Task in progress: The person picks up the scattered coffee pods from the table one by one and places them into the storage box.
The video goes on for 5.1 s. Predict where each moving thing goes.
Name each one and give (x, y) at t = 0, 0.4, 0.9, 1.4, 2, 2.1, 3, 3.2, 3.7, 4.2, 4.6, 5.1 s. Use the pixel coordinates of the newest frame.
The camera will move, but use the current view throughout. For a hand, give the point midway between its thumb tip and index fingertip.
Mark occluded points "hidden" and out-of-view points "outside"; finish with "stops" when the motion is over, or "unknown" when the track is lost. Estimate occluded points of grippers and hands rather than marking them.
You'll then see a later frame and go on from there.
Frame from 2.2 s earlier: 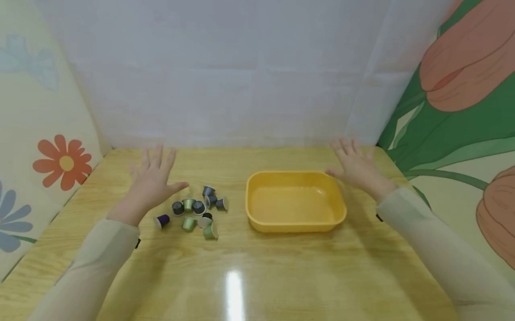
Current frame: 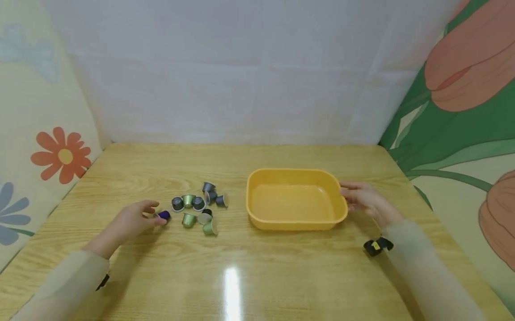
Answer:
purple coffee pod: (163, 216) (164, 215) (163, 214) (164, 211) (174, 201) (176, 199) (198, 191) (204, 190) (221, 190) (231, 192) (242, 189) (254, 187)
left hand: (155, 212) (159, 215) (157, 215) (158, 211) (167, 201) (171, 199) (192, 190) (197, 190) (214, 189) (224, 192) (236, 189) (246, 188)

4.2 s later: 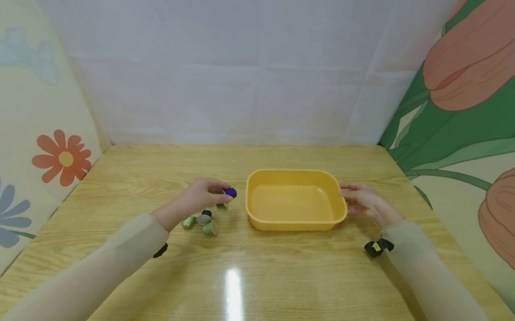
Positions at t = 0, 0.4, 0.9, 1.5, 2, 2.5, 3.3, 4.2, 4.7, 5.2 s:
purple coffee pod: (230, 193) (241, 190) (253, 188) (265, 190) (274, 190) (281, 197) (288, 200) (291, 216) stops
left hand: (223, 193) (235, 190) (245, 188) (260, 192) (267, 191) (275, 197) (281, 201) (271, 192) (245, 186) (225, 184)

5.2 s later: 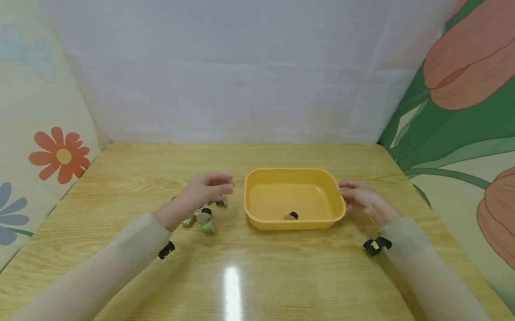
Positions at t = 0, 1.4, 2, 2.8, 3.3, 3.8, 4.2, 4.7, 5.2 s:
left hand: (224, 182) (195, 185) (183, 188) (172, 194) (168, 199) (171, 201) (172, 203) (165, 199) (166, 193)

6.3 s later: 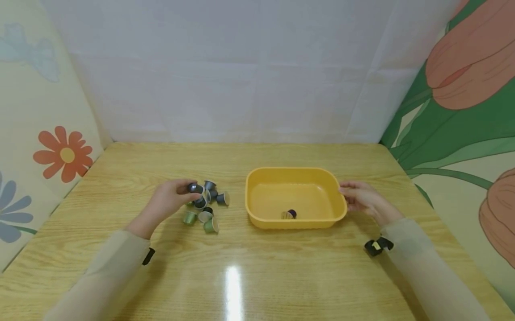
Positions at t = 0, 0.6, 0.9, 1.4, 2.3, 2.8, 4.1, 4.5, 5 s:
dark blue-grey coffee pod: (196, 189) (208, 190) (215, 190) (226, 189) (242, 188) (245, 186) (267, 184) (273, 188) (288, 205)
left hand: (190, 189) (203, 190) (209, 189) (219, 188) (238, 188) (241, 185) (263, 186) (269, 189) (269, 187)

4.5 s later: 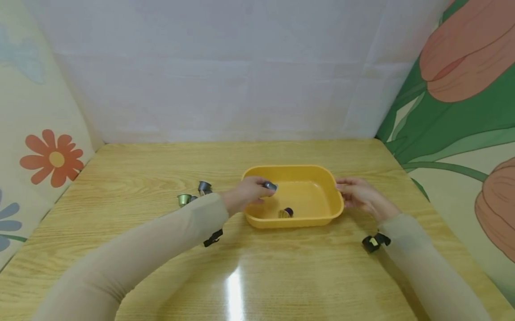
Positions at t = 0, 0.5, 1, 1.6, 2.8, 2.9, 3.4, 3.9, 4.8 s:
dark blue-grey coffee pod: (270, 186) (285, 203) stops
left hand: (265, 188) (265, 186) (249, 181) (218, 175) (182, 191) (181, 192) (181, 212) (180, 219) (179, 220)

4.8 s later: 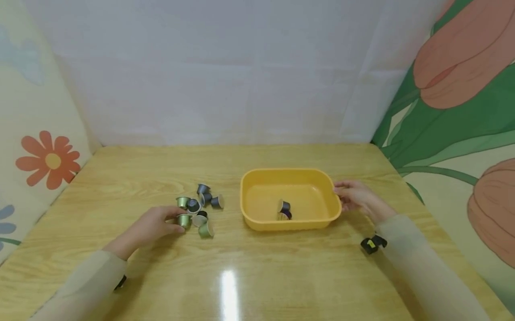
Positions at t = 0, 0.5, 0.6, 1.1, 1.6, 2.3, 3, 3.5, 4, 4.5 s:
green coffee pod: (183, 220) (181, 209) (183, 207) (195, 201) (207, 195) (226, 191) (233, 187) (244, 182) (250, 175) (258, 177)
left hand: (178, 222) (178, 210) (178, 208) (189, 202) (201, 197) (221, 193) (228, 188) (238, 184) (246, 178) (253, 181)

